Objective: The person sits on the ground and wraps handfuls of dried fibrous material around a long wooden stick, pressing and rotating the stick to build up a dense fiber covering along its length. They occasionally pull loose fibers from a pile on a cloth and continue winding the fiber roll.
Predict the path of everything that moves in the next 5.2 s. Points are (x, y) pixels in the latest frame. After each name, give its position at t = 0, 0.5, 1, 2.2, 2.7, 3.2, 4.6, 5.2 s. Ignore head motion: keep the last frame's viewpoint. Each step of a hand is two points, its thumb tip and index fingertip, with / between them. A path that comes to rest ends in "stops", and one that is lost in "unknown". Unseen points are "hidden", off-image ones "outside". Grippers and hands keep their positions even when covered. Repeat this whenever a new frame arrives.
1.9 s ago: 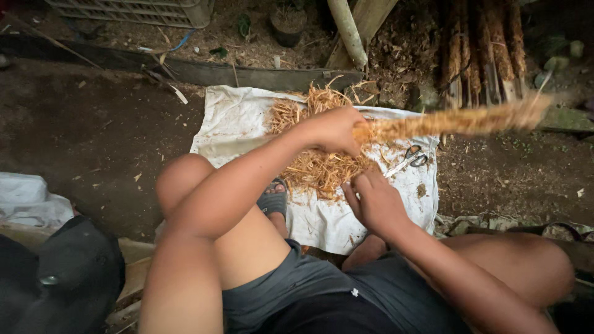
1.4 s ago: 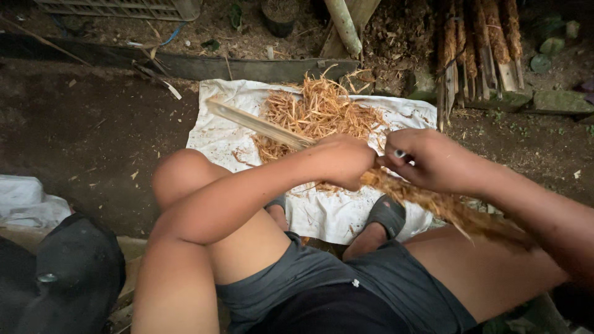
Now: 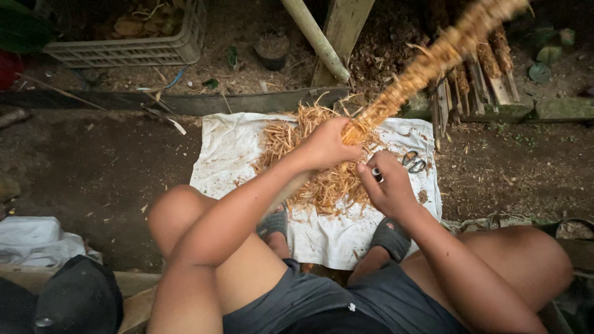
fiber-wrapped wooden stick: (376, 113) (369, 161) (378, 215) hidden hidden (372, 101) (371, 104) (377, 119)
spool of dark thread: (377, 173) (384, 173) (393, 172) hidden hidden hidden (420, 120) (355, 193)
left hand: (353, 155)/(353, 143) (348, 179)/(349, 170) (347, 221)/(357, 200) unknown
right hand: (359, 169)/(370, 172) (377, 190)/(373, 184) (368, 195)/(401, 186) unknown

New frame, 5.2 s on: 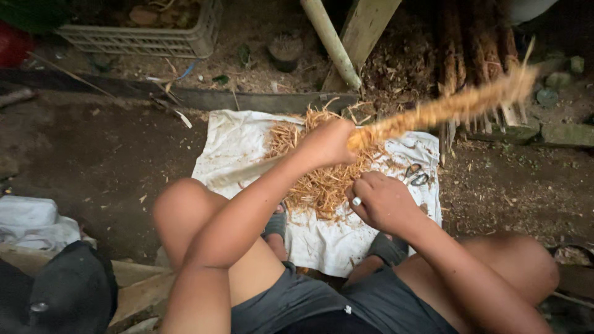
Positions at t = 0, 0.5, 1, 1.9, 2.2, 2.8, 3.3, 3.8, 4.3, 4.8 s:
fiber-wrapped wooden stick: (385, 130) (377, 215) (394, 176) (382, 126) (372, 122) (397, 128) (494, 136) (518, 133) (519, 115) (465, 99)
spool of dark thread: (357, 201) (388, 196) (390, 199) (391, 159) (383, 165) (393, 160) (501, 160) (523, 161) (520, 146) (469, 123)
handful of dried fibers: hidden hidden hidden hidden hidden hidden hidden hidden (345, 134) (359, 116)
left hand: (350, 158)/(346, 146) (343, 219)/(345, 205) (369, 208)/(370, 193) (362, 154)/(372, 144) (367, 147)/(376, 137) (386, 147)/(392, 130) (349, 143)/(349, 133) (358, 167)/(360, 163) (357, 136)/(350, 134) (353, 126)/(343, 128)
right hand: (354, 200)/(359, 193) (372, 204)/(382, 194) (383, 182)/(391, 184) (372, 156)/(372, 148) (365, 164)/(365, 149) (380, 158)/(382, 153) (481, 152)/(485, 160) (502, 146)/(504, 164) (496, 134)/(495, 151) (452, 115)/(444, 122)

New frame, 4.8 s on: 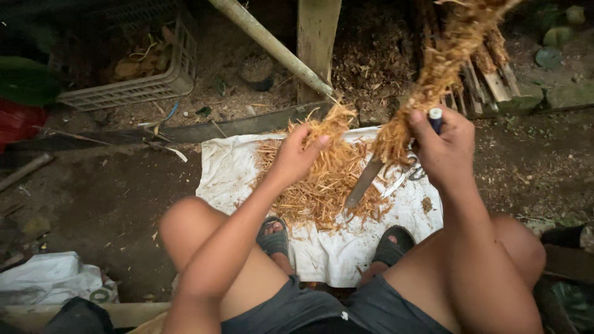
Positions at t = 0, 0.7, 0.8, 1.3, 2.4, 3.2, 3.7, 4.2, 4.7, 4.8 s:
fiber-wrapped wooden stick: (425, 95) (387, 101) (387, 104) (392, 100) (370, 111) (366, 114) (374, 111) (360, 119) (354, 124) (354, 122)
spool of dark thread: (435, 119) (399, 124) (402, 124) (405, 120) (385, 132) (378, 137) (388, 132) (376, 134) (367, 137) (369, 136)
handful of dried fibers: (331, 126) (330, 132) (327, 132) (313, 131) (344, 145) (342, 155) stops
left hand: (326, 138)/(320, 141) (332, 150)/(330, 142) (329, 147)/(325, 140) (322, 142)/(322, 129) (340, 163)/(341, 146) (346, 173)/(348, 166) (346, 166)/(343, 128) (357, 162)/(352, 162) (360, 173)/(351, 166) (358, 171)/(352, 172)
right hand: (415, 113)/(411, 122) (379, 120)/(381, 133) (381, 121)/(382, 134) (386, 116)/(387, 132) (365, 128)/(366, 139) (358, 136)/(360, 146) (367, 130)/(370, 139) (354, 134)/(360, 144) (340, 162)/(350, 139) (343, 157)/(351, 137)

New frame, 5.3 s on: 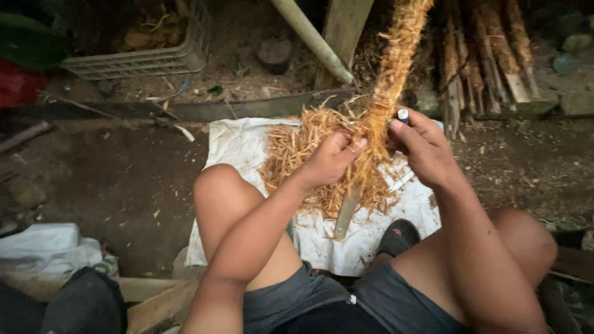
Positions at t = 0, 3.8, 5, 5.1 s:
fiber-wrapped wooden stick: (380, 116) (439, 153) (458, 113) (458, 111)
spool of dark thread: (403, 117) hidden (472, 129) (471, 129)
small tuft of dried fibers: hidden hidden (360, 132) (359, 110)
left hand: (365, 143)/(367, 149) outside (362, 133)/(363, 138) (363, 120)/(365, 117)
right hand: (393, 122)/(382, 118) (483, 158)/(476, 139) (433, 127)/(448, 117) (433, 127)/(447, 118)

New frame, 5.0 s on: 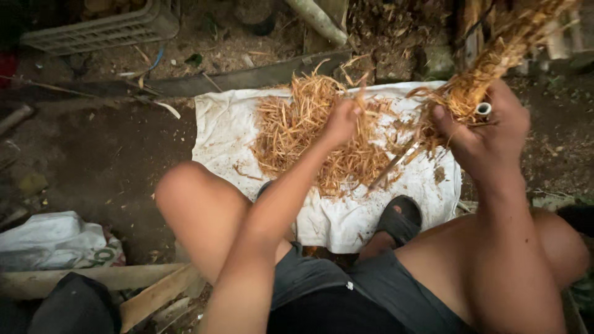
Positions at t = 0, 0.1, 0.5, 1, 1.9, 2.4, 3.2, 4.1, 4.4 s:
fiber-wrapped wooden stick: (467, 90) (467, 87) (436, 88) (409, 93) (386, 92) (380, 90) (361, 90) (312, 97) (318, 83)
spool of dark thread: (483, 110) (482, 110) (446, 112) (422, 118) (392, 124) (387, 125) (378, 131) (349, 140) (363, 105)
small tuft of dried fibers: (359, 102) (355, 78) (387, 95) (377, 105) (366, 110) hidden hidden hidden hidden
left hand: (360, 104)/(362, 108) (360, 90)/(363, 86) (378, 126)/(391, 107) (380, 127)/(390, 94) (356, 117)/(370, 82) (362, 121)/(367, 91) (334, 107)/(358, 107) (334, 149)/(344, 111) (343, 116)/(341, 109)
right hand: (436, 109)/(455, 95) (436, 108)/(454, 95) (407, 123)/(410, 102) (388, 133)/(387, 104) (384, 131)/(378, 91) (380, 128)/(376, 99) (350, 135)/(348, 123) (334, 144)/(334, 118) (356, 107)/(349, 105)

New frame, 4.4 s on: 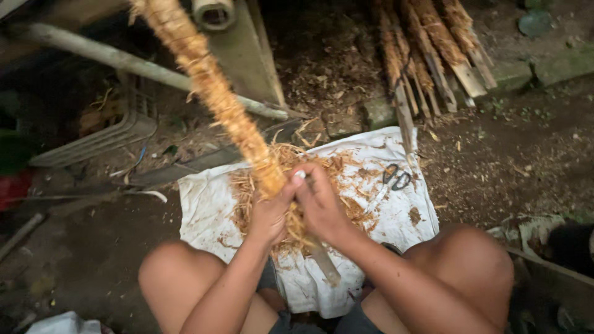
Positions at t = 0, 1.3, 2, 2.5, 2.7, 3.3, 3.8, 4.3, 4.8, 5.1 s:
fiber-wrapped wooden stick: (263, 162) (281, 169) (304, 249) (318, 313) (304, 282) (276, 200) (320, 205) (343, 294) (299, 251) (298, 192)
spool of dark thread: (303, 177) (331, 225) (331, 248) (331, 269) (333, 263) (338, 251) (331, 266) (322, 285) (319, 234) (317, 210)
left hand: (296, 184)/(296, 176) (290, 214)/(289, 202) (290, 274)/(288, 257) (282, 318)/(290, 296) (285, 317)/(292, 297) (290, 234)/(288, 222) (302, 240)/(297, 228) (316, 305)/(311, 283) (294, 300)/(297, 280) (299, 238)/(305, 208)
right hand: (295, 181)/(292, 179) (310, 223)/(324, 222) (310, 293)/(303, 291) (307, 283)/(343, 284) (307, 270)/(323, 262) (318, 250)/(329, 251) (311, 301)/(310, 292) (313, 305)/(327, 293) (299, 243)/(302, 228) (297, 214)/(295, 195)

